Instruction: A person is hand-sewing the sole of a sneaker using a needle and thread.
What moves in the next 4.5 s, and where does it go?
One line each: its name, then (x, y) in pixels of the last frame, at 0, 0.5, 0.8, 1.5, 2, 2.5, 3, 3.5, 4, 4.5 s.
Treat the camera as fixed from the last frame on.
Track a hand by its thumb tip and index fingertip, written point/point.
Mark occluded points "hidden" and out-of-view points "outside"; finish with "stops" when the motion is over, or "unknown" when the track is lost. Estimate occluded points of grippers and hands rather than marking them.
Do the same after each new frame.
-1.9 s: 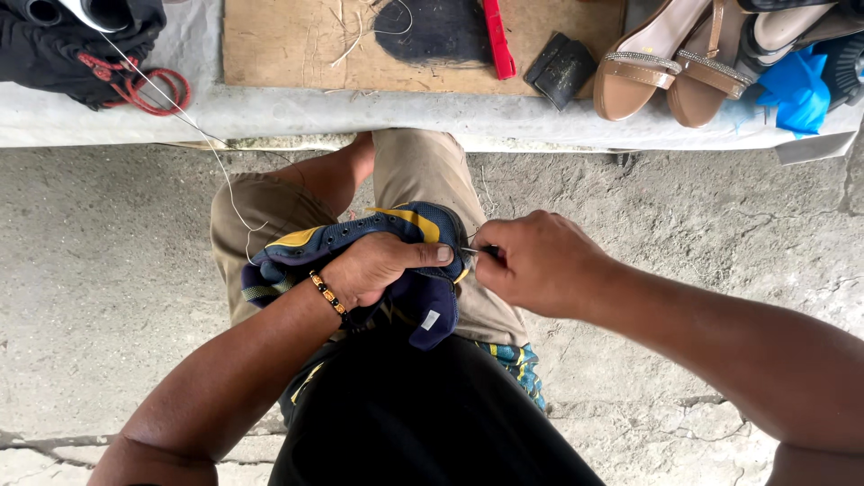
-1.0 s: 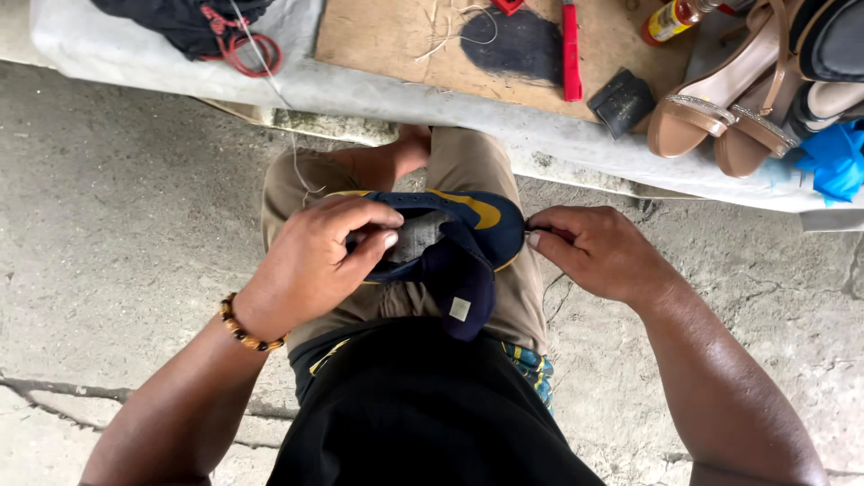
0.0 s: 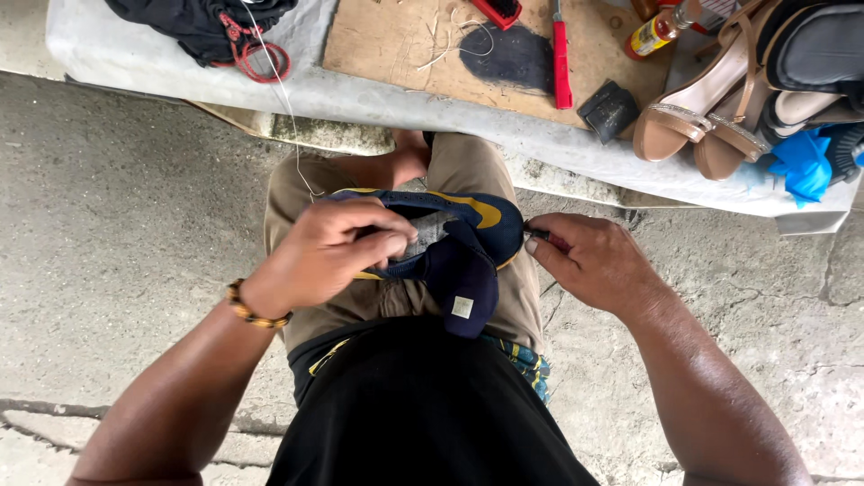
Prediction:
stitching awl: (543, 235) (542, 242) (542, 245) (572, 218) (598, 226) (541, 226) (560, 227) (677, 267) (555, 230) (555, 235)
dark sewing thread: hidden hidden hidden (532, 204) (527, 215) (338, 215) (373, 218) (585, 204) (532, 208) (536, 213)
left hand: (403, 242)/(413, 242) (467, 235)/(481, 240) (459, 264)/(471, 267) (453, 223)/(456, 222) (448, 231)/(452, 233) (266, 215)/(289, 219) (303, 211)/(312, 222) (361, 236)/(368, 225) (393, 244)/(398, 227) (402, 240)/(401, 221)
right hand: (535, 235)/(527, 224) (528, 243)/(532, 238) (529, 238)/(553, 257) (523, 223)/(575, 225) (556, 225)/(569, 213) (518, 234)/(529, 217) (557, 231)/(552, 213) (702, 265)/(678, 210) (533, 220)/(522, 225) (508, 229)/(533, 201)

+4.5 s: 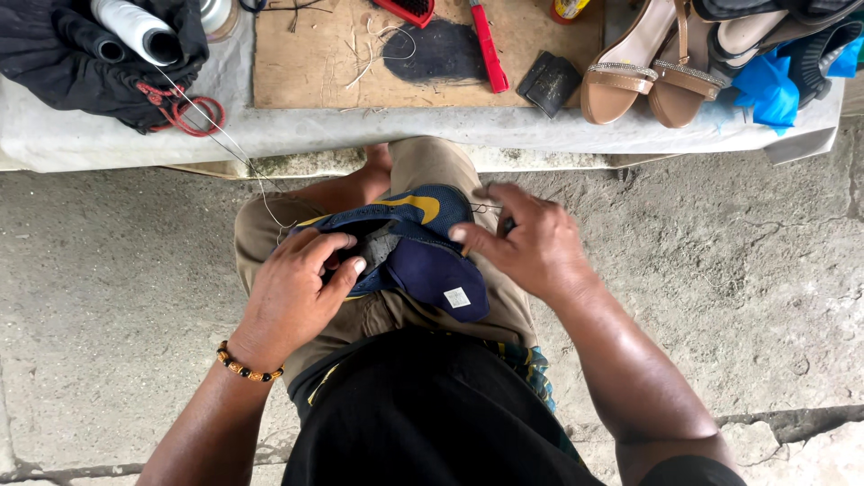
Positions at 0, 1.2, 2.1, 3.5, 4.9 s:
stitching awl: (506, 224) (530, 238) (520, 245) (486, 237) (502, 205)
left hand: (358, 261)/(354, 242) (399, 243)/(380, 266) (420, 231)/(438, 216) (459, 235)/(458, 228) (335, 244)/(326, 244)
right hand: (456, 229)/(479, 194) (538, 243)/(514, 224) (509, 247)/(485, 223) (480, 241)/(487, 236) (494, 207)/(485, 198)

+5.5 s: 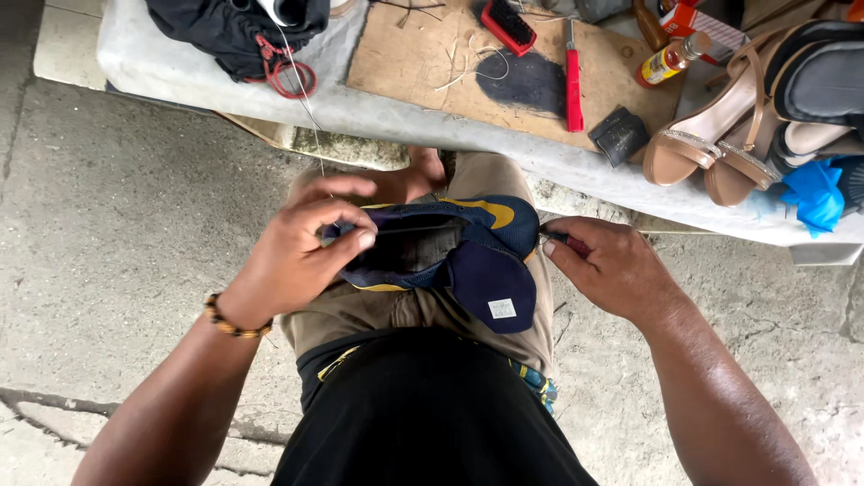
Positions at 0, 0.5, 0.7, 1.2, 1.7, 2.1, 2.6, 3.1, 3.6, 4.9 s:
dark sewing thread: (412, 229) hidden hidden hidden (407, 237) (403, 244) (363, 258) (326, 271) (292, 283) hidden
left hand: (371, 235)/(372, 231) (430, 251)/(446, 236) (404, 267)/(414, 239) (387, 253)/(401, 251) (365, 251)/(376, 247) (357, 265)/(354, 254) (362, 231)/(364, 229) (340, 233)/(339, 239) (258, 273)/(264, 277) (457, 267)/(473, 270)

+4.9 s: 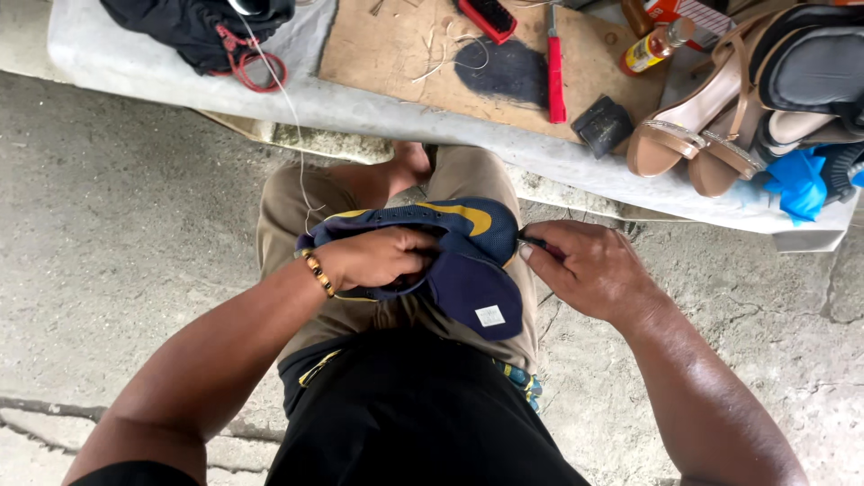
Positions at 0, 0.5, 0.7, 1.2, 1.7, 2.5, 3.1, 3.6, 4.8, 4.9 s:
navy and yellow sneaker: (416, 247) (413, 250) (410, 244) (408, 233) (410, 232) (417, 230) (412, 232) (427, 229) (422, 232) (414, 234)
stitching awl: (536, 242) (526, 245) (534, 238) (556, 239) (535, 236) (550, 227) (594, 241) (598, 270) (591, 242) (617, 238)
dark sewing thread: hidden hidden (524, 219) (526, 220) (515, 218) (523, 215) (542, 214) (543, 212) (548, 223) (544, 224)
left hand: (439, 263)/(456, 265) (464, 245)/(461, 250) (442, 232)/(452, 227) (443, 233)/(462, 222) (352, 253)/(374, 239) (425, 259)/(429, 223) (422, 251)/(414, 238) (372, 268)/(340, 285) (396, 252)/(390, 243) (408, 248)/(414, 259)
right hand: (530, 240)/(519, 230) (520, 248)/(537, 254) (516, 238)/(534, 236) (553, 242)/(546, 245) (487, 235)/(521, 228) (539, 228)/(537, 208) (577, 247)/(566, 222) (595, 261)/(573, 274) (592, 216)/(573, 216) (600, 230)/(600, 216)

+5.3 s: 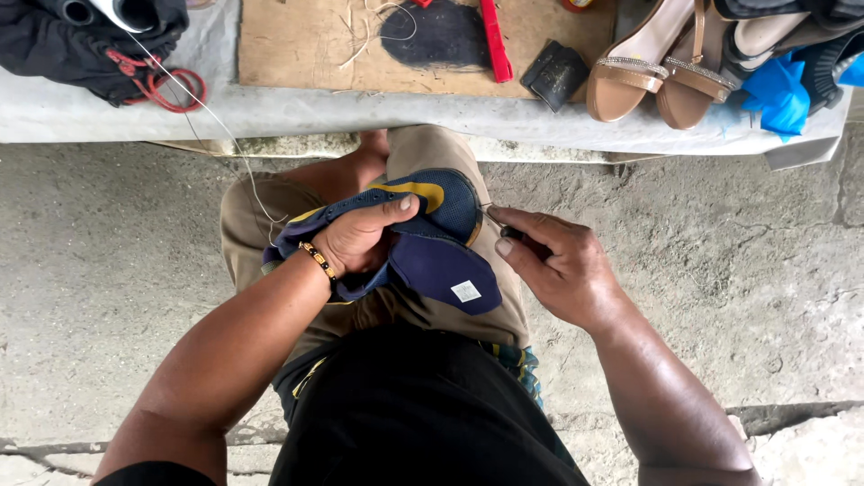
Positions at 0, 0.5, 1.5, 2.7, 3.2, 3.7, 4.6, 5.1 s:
navy and yellow sneaker: (381, 232) (378, 231) (376, 237) (362, 239) (385, 235) (375, 230) stops
stitching awl: (514, 234) (515, 233) (490, 223) (506, 214) (500, 215) (500, 211) (504, 209) (520, 218)
left hand: (414, 196)/(435, 192) (418, 195)/(434, 190) (456, 224)/(460, 210) (271, 327)/(286, 315) (415, 240)/(436, 235) (426, 202)/(435, 195) (344, 254)/(370, 238) (249, 257)/(239, 223)
right hand: (500, 241)/(493, 208) (501, 231)/(485, 205) (484, 229)/(485, 220) (493, 222)/(492, 202) (487, 212)/(499, 213) (476, 211)/(504, 202) (458, 213)/(494, 208) (509, 226)/(506, 212)

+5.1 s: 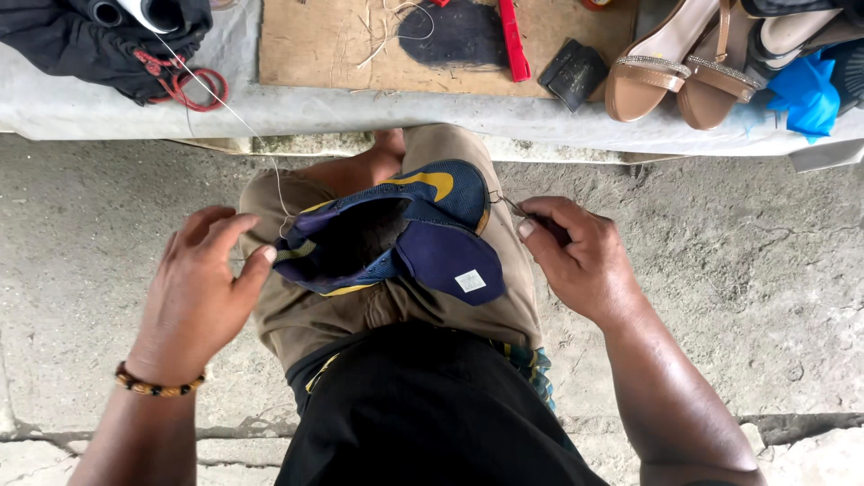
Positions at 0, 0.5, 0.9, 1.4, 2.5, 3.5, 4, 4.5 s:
stitching awl: (535, 219) (528, 220) (513, 216) (531, 218) (589, 242) (520, 217) (524, 217) (533, 235)
dark sewing thread: (497, 197) (496, 198) (494, 195) (499, 200) (531, 203) (496, 199) hidden hidden
left hand: (265, 255)/(257, 221) (375, 244)/(389, 217) (386, 240)/(388, 240) (385, 240)/(380, 245) (378, 238)/(367, 255) (384, 248)/(370, 238) (351, 247)/(329, 270) (420, 206)/(439, 202)
right hand: (523, 227)/(520, 213) (517, 221)/(513, 208) (475, 213)/(495, 216) (523, 223)/(519, 203) (605, 237)/(586, 222) (471, 210)/(511, 213) (481, 218)/(508, 221) (516, 242)/(515, 210)

